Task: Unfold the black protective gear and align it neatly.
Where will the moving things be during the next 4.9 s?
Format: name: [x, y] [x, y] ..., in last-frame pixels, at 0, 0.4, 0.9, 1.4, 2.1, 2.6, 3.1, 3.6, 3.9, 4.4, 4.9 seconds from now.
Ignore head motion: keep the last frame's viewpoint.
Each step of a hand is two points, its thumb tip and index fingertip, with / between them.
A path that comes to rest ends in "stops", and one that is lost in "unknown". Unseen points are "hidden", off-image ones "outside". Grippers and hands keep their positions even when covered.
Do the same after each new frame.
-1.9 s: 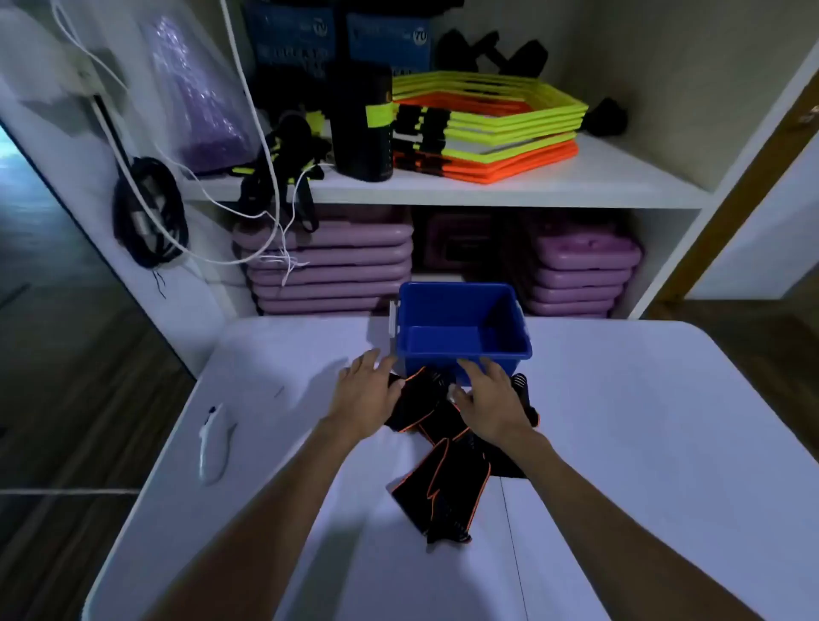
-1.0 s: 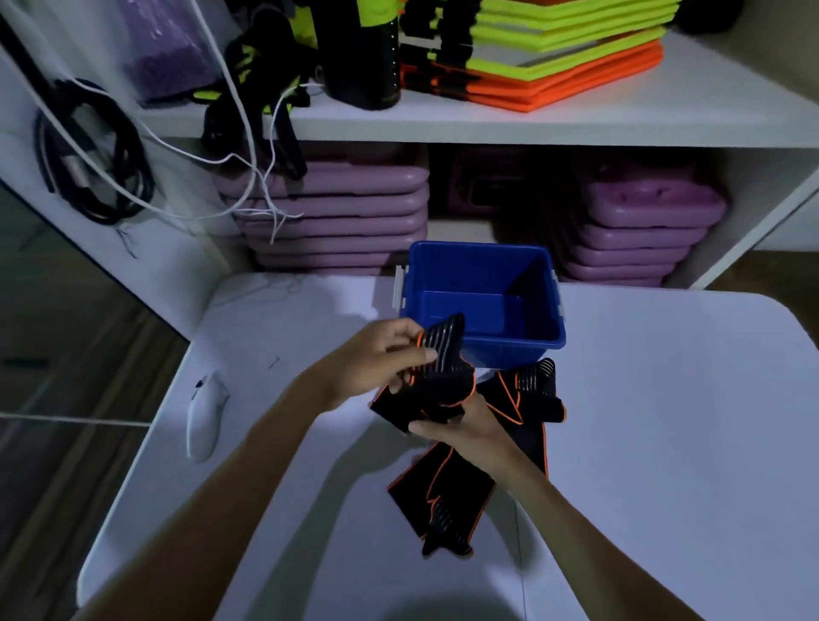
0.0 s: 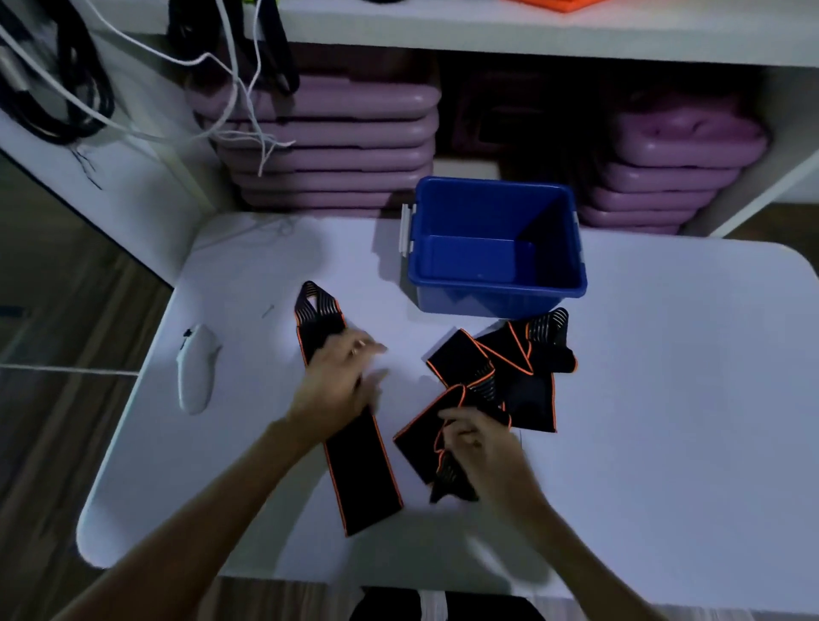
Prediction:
black wrap with orange trim: [346, 423] [345, 405] [345, 405] [345, 405] [345, 405] [345, 405] [345, 405] [345, 405] [345, 405] [345, 405] [346, 390]
black wrap with orange trim: [438, 442] [461, 439] [466, 436] [446, 422] [388, 434] [359, 401] [343, 401] [330, 400] [329, 398] [333, 406] [344, 403]
left hand: [379, 368]/[382, 349] [435, 479]/[467, 481] [460, 446]/[471, 401] [432, 408]/[451, 448] [372, 366]/[376, 370] [296, 260]/[315, 251] [309, 290]/[300, 274] [296, 278]/[300, 273] [311, 286]/[313, 280] [308, 289]/[304, 287] [300, 283]/[304, 283]
right hand: [454, 437]/[440, 419] [533, 484]/[510, 454] [494, 453]/[479, 449] [464, 432]/[449, 417] [399, 436]/[400, 422] [384, 436]/[380, 426] [363, 457]/[366, 412] [344, 476]/[354, 414] [345, 463]/[347, 408] [350, 483]/[344, 429] [341, 564]/[371, 468]

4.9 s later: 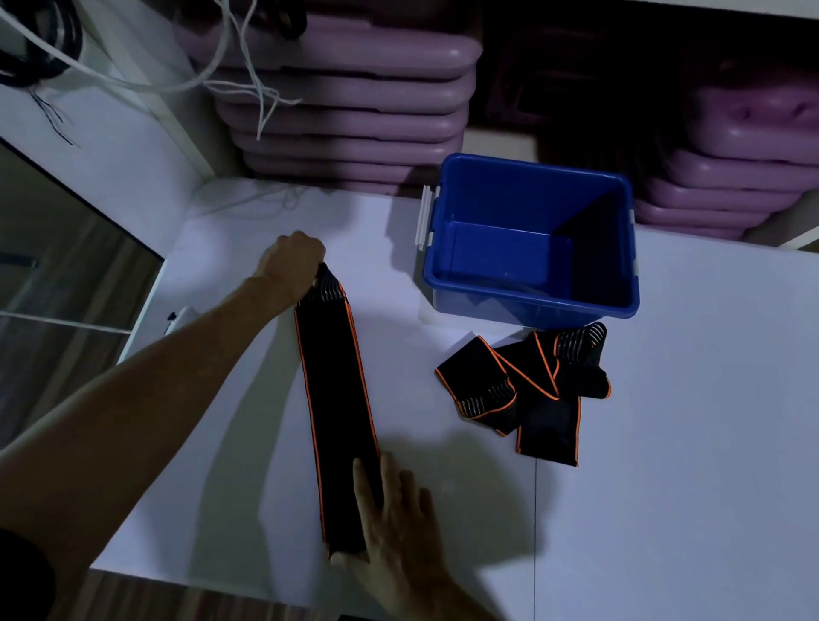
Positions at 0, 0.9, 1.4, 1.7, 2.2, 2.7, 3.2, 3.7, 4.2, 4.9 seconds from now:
black wrap with orange trim: [340, 410] [331, 410] [330, 411] [322, 425] [323, 427] [322, 428] [319, 427] [303, 418] [300, 417] [290, 441]
black wrap with orange trim: [340, 410] [325, 417] [322, 427] [311, 445] [314, 448] [313, 448] [311, 444] [293, 434] [292, 429] [282, 451]
left hand: [301, 268]/[306, 269] [286, 261]/[300, 259] [359, 509]/[342, 446] [353, 536]/[344, 484] [342, 534]/[340, 496] [339, 539]/[343, 493] [346, 542]/[345, 496] [329, 443]/[324, 424] [341, 487]/[327, 452] [323, 453]/[319, 427]
right hand: [323, 598]/[365, 485] [383, 516]/[358, 506] [387, 526]/[365, 470] [390, 508]/[363, 478] [395, 509]/[370, 478] [396, 507]/[366, 474] [393, 514]/[361, 479] [363, 437]/[354, 418] [374, 469]/[352, 428] [361, 431]/[351, 407]

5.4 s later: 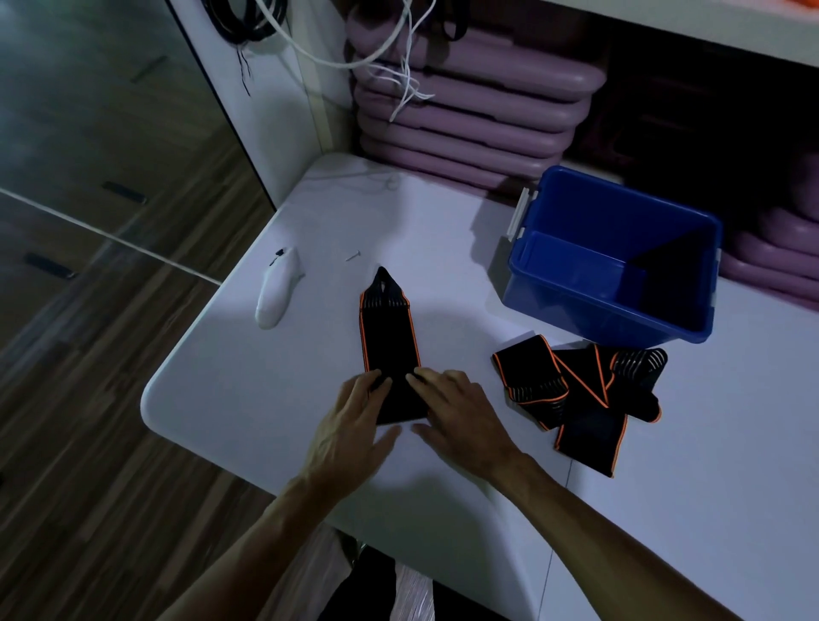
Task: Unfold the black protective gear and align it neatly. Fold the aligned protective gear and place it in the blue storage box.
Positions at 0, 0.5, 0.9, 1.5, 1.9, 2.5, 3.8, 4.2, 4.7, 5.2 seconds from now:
black wrap with orange trim: [390, 350] [391, 346] [393, 342] [456, 301] stops
black wrap with orange trim: [390, 350] [391, 346] [393, 342] [456, 301] stops
black wrap with orange trim: [535, 376] [535, 376] [535, 376] [535, 376] [538, 362] [499, 351] [469, 439] stops
black wrap with orange trim: [604, 408] [604, 408] [604, 408] [604, 408] [604, 408] [604, 408] [606, 412] [595, 421] [624, 420] [495, 383]
left hand: [394, 422]/[384, 383] [376, 352]/[364, 345] [393, 380]/[374, 341] [437, 348]/[433, 298] [548, 397]/[544, 360] [486, 264]/[470, 272] [652, 381]/[631, 362] [659, 383]/[624, 365] [710, 397]/[713, 383] [392, 265]/[391, 257]
right hand: [412, 424]/[413, 375] [406, 353]/[409, 343] [409, 380]/[418, 347] [487, 361]/[497, 317] [591, 438]/[614, 400] [529, 437]/[545, 428] [645, 462]/[647, 452] [666, 449]/[671, 437] [645, 410]/[659, 386] [547, 427]/[563, 435]

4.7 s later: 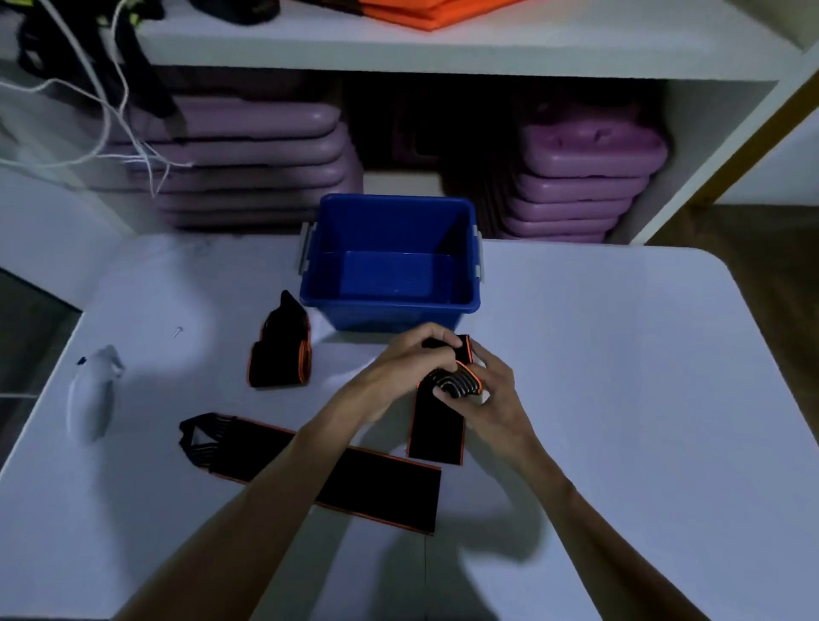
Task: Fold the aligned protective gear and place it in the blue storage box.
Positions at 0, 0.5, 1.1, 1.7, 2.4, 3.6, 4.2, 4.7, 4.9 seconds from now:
black wrap with orange trim: [326, 476] [326, 476] [303, 485] [291, 467] [262, 486] [259, 487] [248, 489] [255, 482] [256, 487]
black wrap with orange trim: [442, 399] [319, 413] [318, 476] [304, 459] [277, 476] [266, 473] [257, 469] [263, 463] [263, 468]
left hand: [460, 363]/[465, 349] [137, 351]/[139, 343] [183, 432]/[171, 435] [161, 419]/[168, 415] [237, 475]/[224, 440] [347, 580]/[321, 555] [280, 549]/[280, 540] [312, 566]/[285, 530] [304, 564]/[287, 532]
right hand: [437, 389]/[440, 364] [368, 436]/[390, 436] [354, 498]/[364, 463] [374, 532]/[374, 478] [341, 609]/[334, 522] [358, 565]/[331, 526] [318, 526]/[308, 508] [335, 542]/[312, 498] [337, 513]/[311, 499]

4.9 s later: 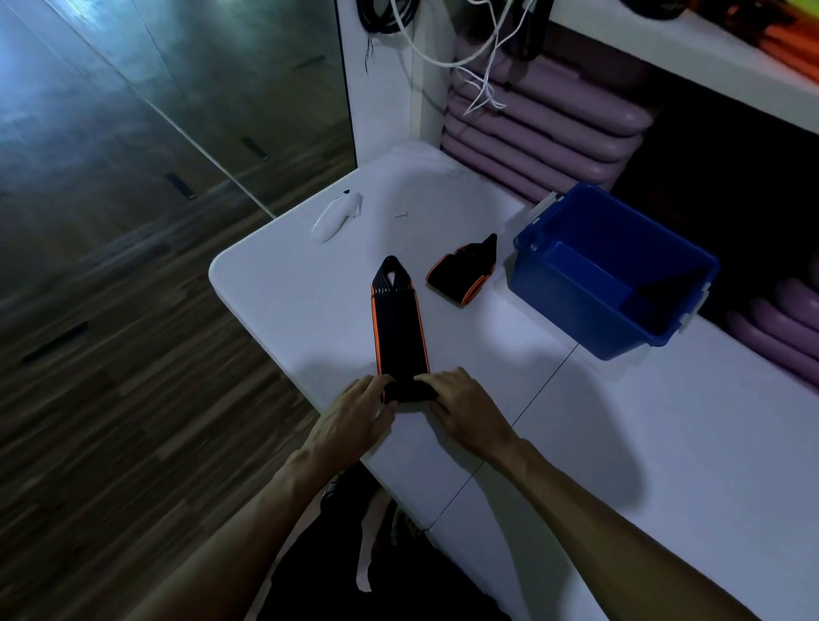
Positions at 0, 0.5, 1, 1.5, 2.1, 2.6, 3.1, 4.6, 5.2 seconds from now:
black wrap with orange trim: [462, 271] [462, 271] [462, 271] [462, 271] [462, 271] [462, 271] [462, 271] [476, 266] [617, 263]
black wrap with orange trim: [462, 271] [462, 271] [462, 271] [462, 271] [462, 271] [462, 271] [462, 271] [476, 266] [617, 263]
black wrap with orange trim: [401, 333] [389, 341] [403, 351] [401, 348] [411, 358] [497, 255] [587, 192] [584, 208] [584, 208]
black wrap with orange trim: [401, 333] [389, 341] [403, 351] [401, 348] [411, 358] [497, 255] [587, 192] [584, 208] [584, 208]
left hand: [397, 403]/[394, 379] [390, 390]/[391, 366] [384, 385]/[384, 365] [383, 370]/[381, 354] [401, 363]/[393, 373] [473, 288]/[476, 267] [575, 212]/[577, 205] [481, 270]/[469, 244] [603, 281]/[586, 271]
right hand: [429, 399]/[418, 375] [419, 383]/[418, 362] [417, 381]/[414, 354] [415, 372]/[414, 364] [428, 372]/[431, 372] [499, 310]/[494, 303] [589, 244]/[586, 248] [476, 290]/[481, 287] [618, 299]/[612, 290]

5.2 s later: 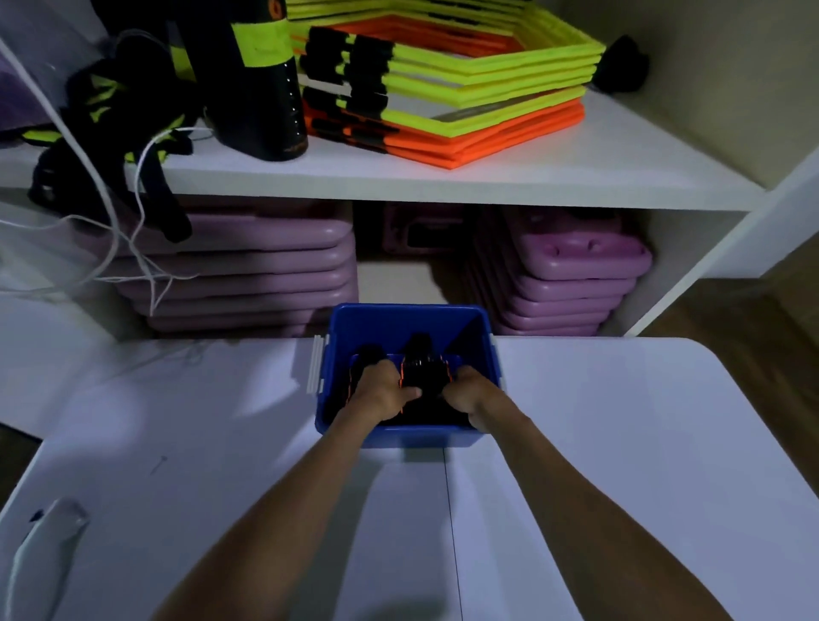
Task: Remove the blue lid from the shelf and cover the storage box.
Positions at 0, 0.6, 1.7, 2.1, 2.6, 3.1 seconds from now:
blue lid with black handle: hidden hidden hidden outside [417, 373] [409, 366]
left hand: [421, 391]/[402, 395] [437, 298]/[427, 285] unknown
right hand: [444, 398]/[434, 396] [464, 312]/[477, 304] unknown

